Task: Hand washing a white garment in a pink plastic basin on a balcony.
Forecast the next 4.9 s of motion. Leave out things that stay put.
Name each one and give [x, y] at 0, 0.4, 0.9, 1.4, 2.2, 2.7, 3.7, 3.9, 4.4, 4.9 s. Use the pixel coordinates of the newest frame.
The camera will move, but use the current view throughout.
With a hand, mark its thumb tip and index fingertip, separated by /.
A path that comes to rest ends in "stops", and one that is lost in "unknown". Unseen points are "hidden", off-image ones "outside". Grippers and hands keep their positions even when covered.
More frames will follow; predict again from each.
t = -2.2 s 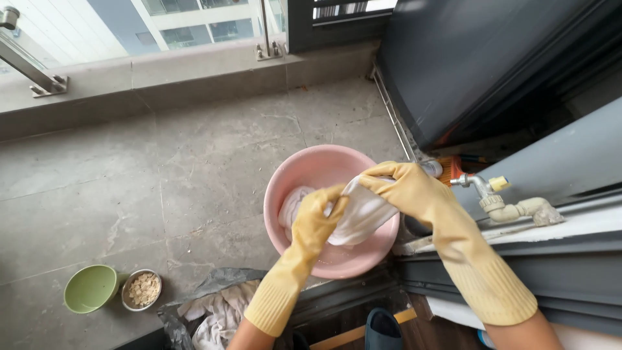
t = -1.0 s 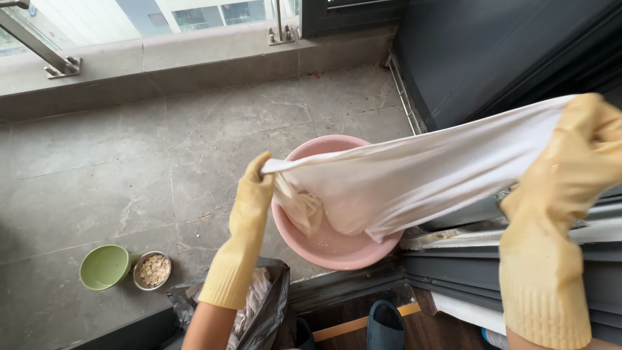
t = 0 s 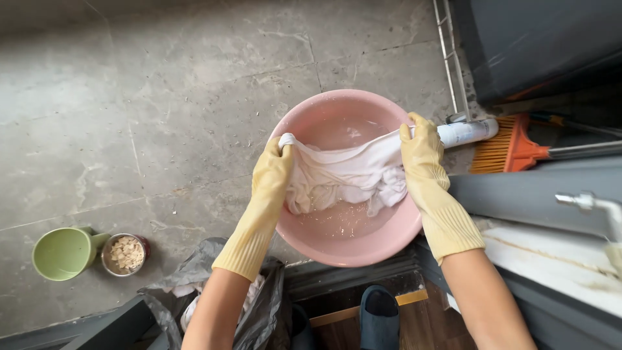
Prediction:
white garment: [345, 175] [346, 174] [360, 172] [350, 181] [341, 181] [335, 178] [349, 194] [361, 151] [369, 160] [344, 169]
left hand: [289, 136]/[287, 144] [324, 171]/[323, 148] [317, 150]/[323, 161] [340, 164]/[353, 169] [341, 168]/[349, 179] [342, 168]/[347, 178] [276, 107]/[287, 128] [259, 42]/[277, 67] [293, 153]/[294, 143] [333, 227]/[340, 211]
right hand: [401, 128]/[413, 118] [354, 173]/[365, 144] [392, 150]/[389, 145] [379, 148]/[361, 150] [352, 167]/[350, 170] [356, 168]/[354, 171] [437, 152]/[422, 148] [501, 118]/[469, 109] [430, 164]/[410, 147] [382, 210]/[379, 187]

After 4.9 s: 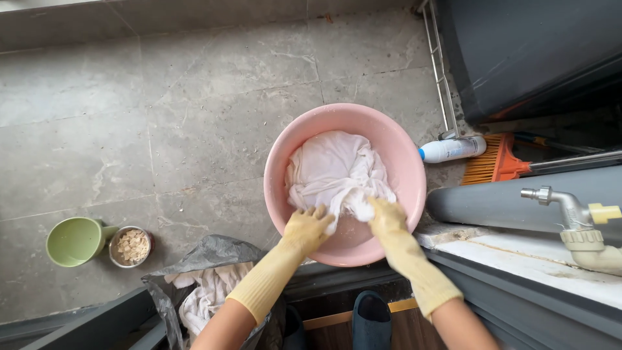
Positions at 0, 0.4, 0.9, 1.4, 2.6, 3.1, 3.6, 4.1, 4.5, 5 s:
white garment: [338, 173] [341, 167] [339, 170] [336, 196] stops
white garment: [212, 297] [212, 297] [212, 297] [212, 297] [189, 324] outside outside hidden hidden outside
left hand: [325, 226]/[333, 212] [333, 216]/[335, 208] [330, 220]/[335, 205] [337, 214]/[334, 199] [190, 341]/[188, 346] outside unknown
right hand: [373, 214]/[371, 193] [358, 218]/[357, 196] [353, 218]/[359, 194] [351, 208]/[355, 205] [311, 247]/[313, 222] outside/[200, 323] outside/[137, 333] unknown

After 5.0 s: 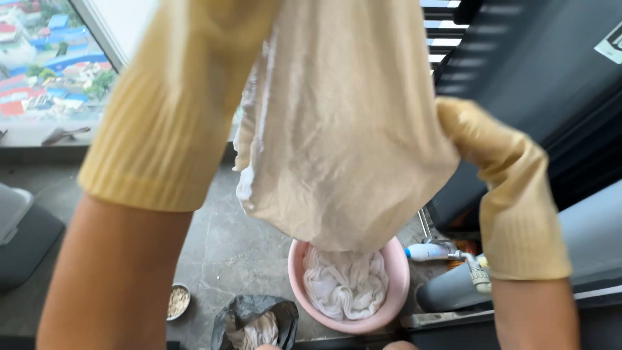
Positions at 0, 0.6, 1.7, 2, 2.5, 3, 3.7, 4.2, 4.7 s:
white garment: [342, 136] [333, 164] [367, 207] [366, 208] [367, 182] [402, 165] [377, 231] [347, 248] [355, 256]
left hand: [261, 87]/[266, 79] [252, 37]/[264, 21] [333, 190]/[329, 181] [360, 140]/[367, 145] [334, 97]/[336, 109] [322, 86]/[306, 111] [330, 170]/[337, 175] [338, 216]/[332, 211] [343, 229]/[337, 228]
right hand: [418, 111]/[408, 116] [406, 151]/[411, 132] [471, 130]/[472, 143] [421, 172]/[424, 169] [446, 193]/[444, 194] [536, 98]/[539, 95] [457, 191]/[456, 190] [367, 241]/[383, 230] [372, 242]/[379, 245]

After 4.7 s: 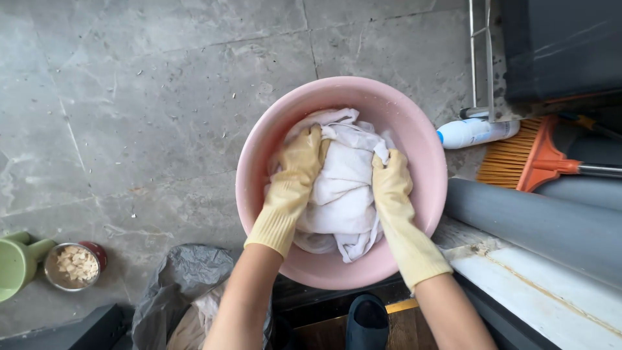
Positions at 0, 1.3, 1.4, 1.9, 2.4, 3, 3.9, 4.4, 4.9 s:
white garment: [345, 180] [338, 180] [338, 182] [337, 191] [335, 189] [331, 181] [346, 265] [349, 247] [405, 212]
left hand: [326, 141]/[317, 136] [328, 191]/[327, 186] [326, 190]/[326, 183] [327, 168]/[323, 169] [324, 208]/[321, 204] [308, 198]/[316, 187] [401, 249]/[421, 224] [327, 181]/[334, 154] [320, 236]/[320, 253]
right hand: [372, 154]/[381, 156] [341, 191]/[343, 185] [342, 192]/[347, 186] [337, 165]/[342, 173] [337, 207]/[348, 203] [349, 181]/[347, 173] [362, 241]/[383, 216] [417, 227]/[410, 200] [453, 231]/[450, 192]

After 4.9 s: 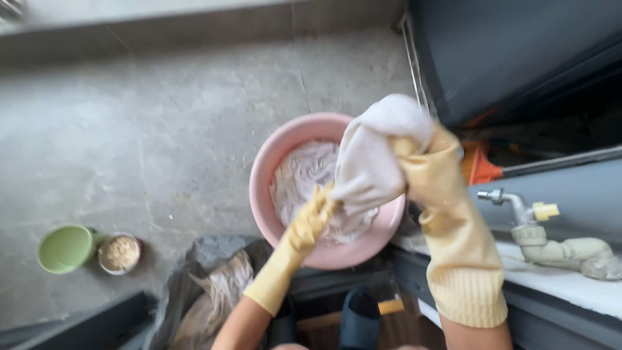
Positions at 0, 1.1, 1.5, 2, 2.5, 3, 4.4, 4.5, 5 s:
white garment: [374, 156] [341, 190] [339, 180] [358, 176] [345, 179] [344, 186] [341, 197] [340, 187] [339, 198]
left hand: [322, 201]/[322, 206] [322, 174]/[319, 166] [302, 136]/[309, 140] [321, 179]/[324, 175] [333, 179]/[343, 191] [336, 182]/[332, 195] [337, 181]/[339, 195] [339, 180]/[342, 193] [298, 208]/[291, 185]
right hand: [389, 136]/[387, 118] [353, 176]/[355, 171] [355, 187]/[353, 176] [376, 139]/[367, 132] [345, 174]/[357, 175] [350, 171]/[341, 179] [344, 197]/[345, 203] [342, 186]/[347, 198] [348, 215]/[372, 205]

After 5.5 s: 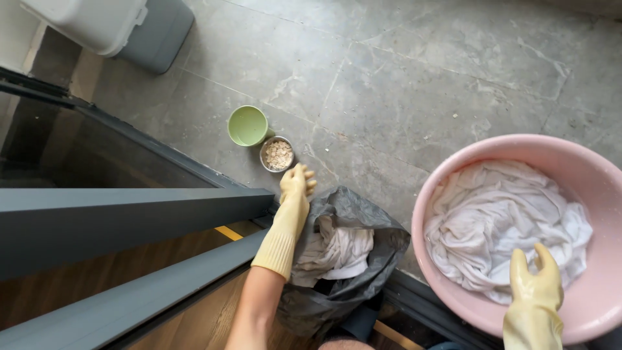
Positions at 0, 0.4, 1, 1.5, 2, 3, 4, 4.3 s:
white garment: [501, 228] [501, 228] [501, 228] [501, 228] [501, 228] [522, 205] [543, 203] [537, 225]
small red tin can of beige flakes: [277, 155] [282, 154] [283, 87] [292, 70] stops
left hand: [299, 166]/[305, 167] [271, 175]/[273, 171] [281, 108]/[287, 101] [299, 95]/[301, 92] [368, 96]/[367, 88] [508, 237]/[527, 213] [555, 215]/[571, 204] [563, 233]/[581, 221]
right hand: [516, 252]/[540, 246] [515, 250]/[537, 243] [526, 257]/[548, 249] [531, 256]/[551, 248] [566, 268]/[581, 253] [492, 246]/[519, 228] [536, 220]/[538, 213] [538, 231]/[558, 229]

